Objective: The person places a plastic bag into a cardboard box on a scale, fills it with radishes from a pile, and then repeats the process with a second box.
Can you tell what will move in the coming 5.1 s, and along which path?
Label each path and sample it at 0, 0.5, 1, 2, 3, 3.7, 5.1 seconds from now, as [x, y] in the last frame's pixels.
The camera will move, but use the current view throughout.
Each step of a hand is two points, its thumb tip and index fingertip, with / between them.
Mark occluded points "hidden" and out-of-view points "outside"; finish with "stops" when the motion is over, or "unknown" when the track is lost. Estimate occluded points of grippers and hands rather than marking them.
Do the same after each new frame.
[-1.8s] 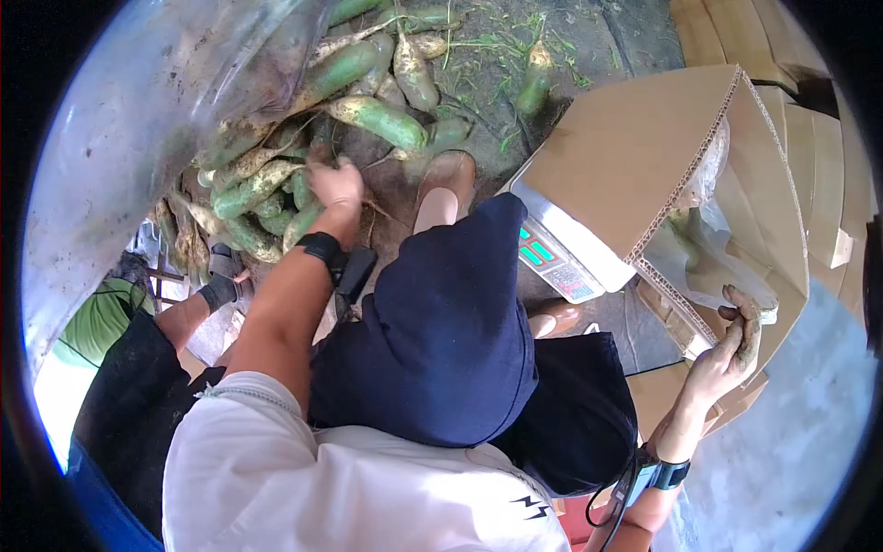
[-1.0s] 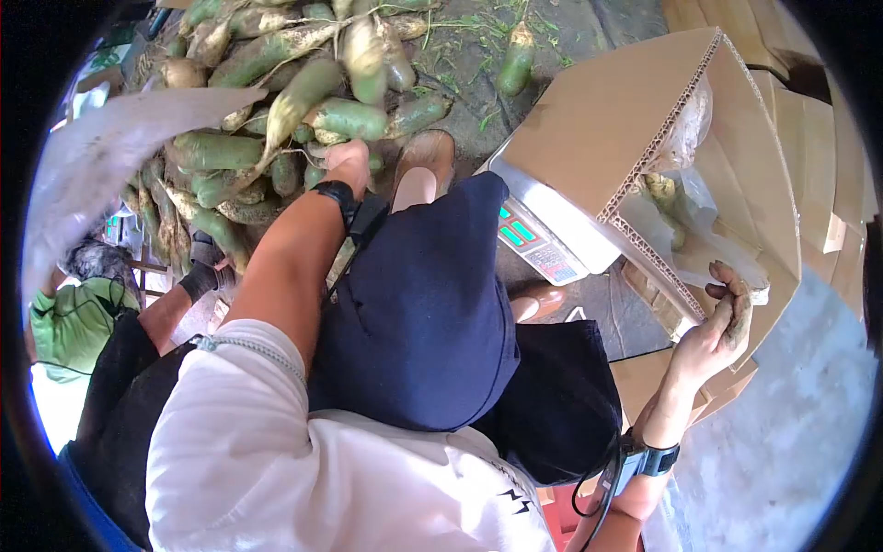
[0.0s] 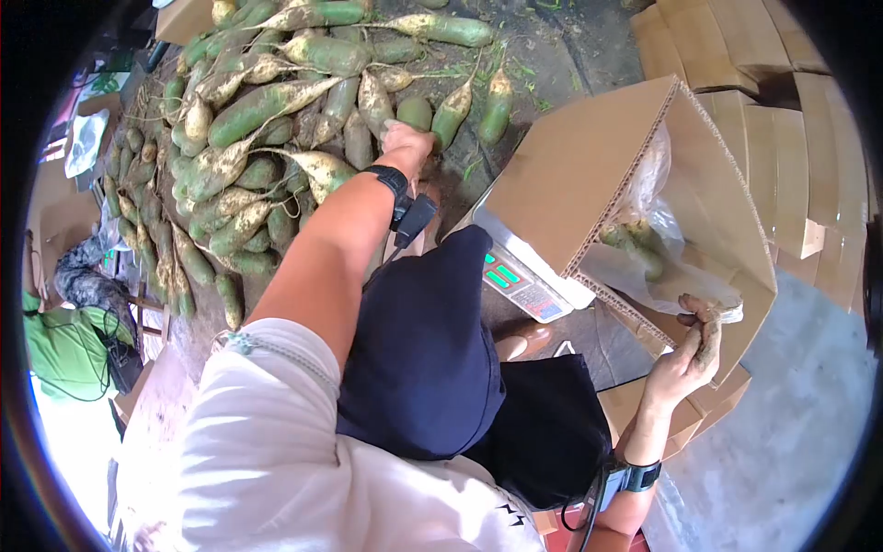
clear plastic bag: [654, 235] [677, 240] [712, 281] [712, 281] [675, 224] [678, 226] hidden
large green radish with long root: [414, 121] [387, 58] outside [765, 325] [633, 196] stops
left hand: [438, 137]/[392, 130] [385, 77]/[371, 53] unknown
right hand: [696, 329]/[689, 304] [712, 326]/[745, 298] unknown

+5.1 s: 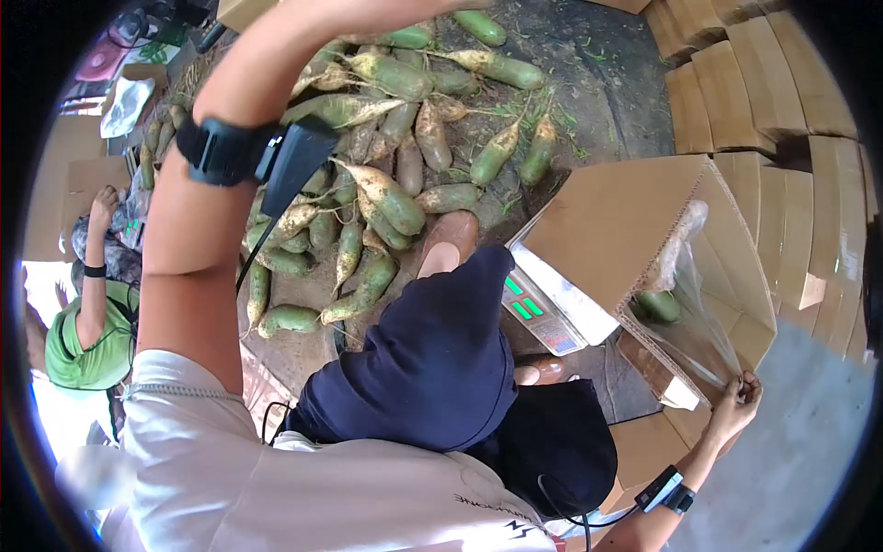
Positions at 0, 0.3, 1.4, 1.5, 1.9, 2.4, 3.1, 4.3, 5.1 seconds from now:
clear plastic bag: hidden [679, 296] [704, 360] [703, 359] [704, 365] [677, 270] [682, 284] [704, 340] [704, 340]
large green radish with long root: hidden hidden [265, 162] [265, 162] [265, 162] [265, 162] [264, 163] outside outside

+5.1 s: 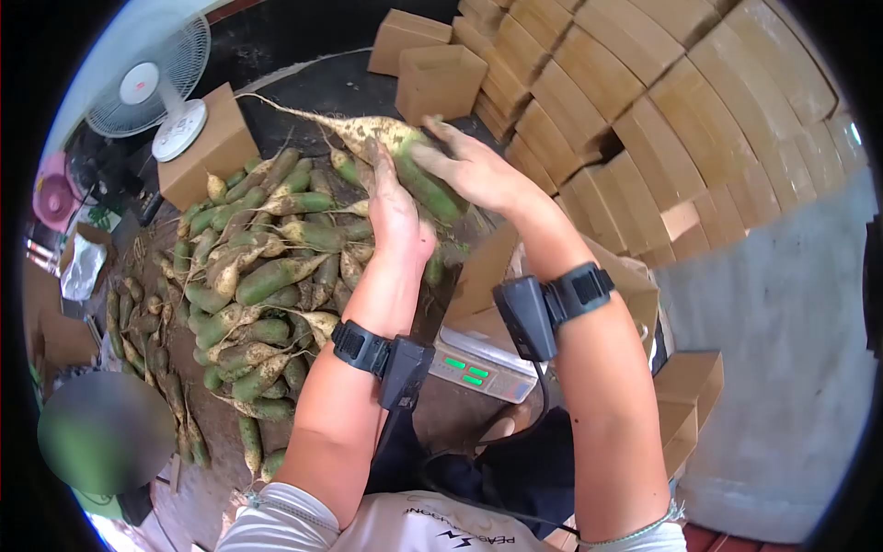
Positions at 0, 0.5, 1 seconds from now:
clear plastic bag: [570, 300] [570, 300] [553, 277]
large green radish with long root: [410, 163] [650, 220] [568, 282]
left hand: [372, 146]/[396, 134] [585, 262]/[592, 233] [521, 248]/[530, 231]
right hand: [412, 151]/[438, 117] [642, 212]/[637, 175] [571, 305]/[568, 256]

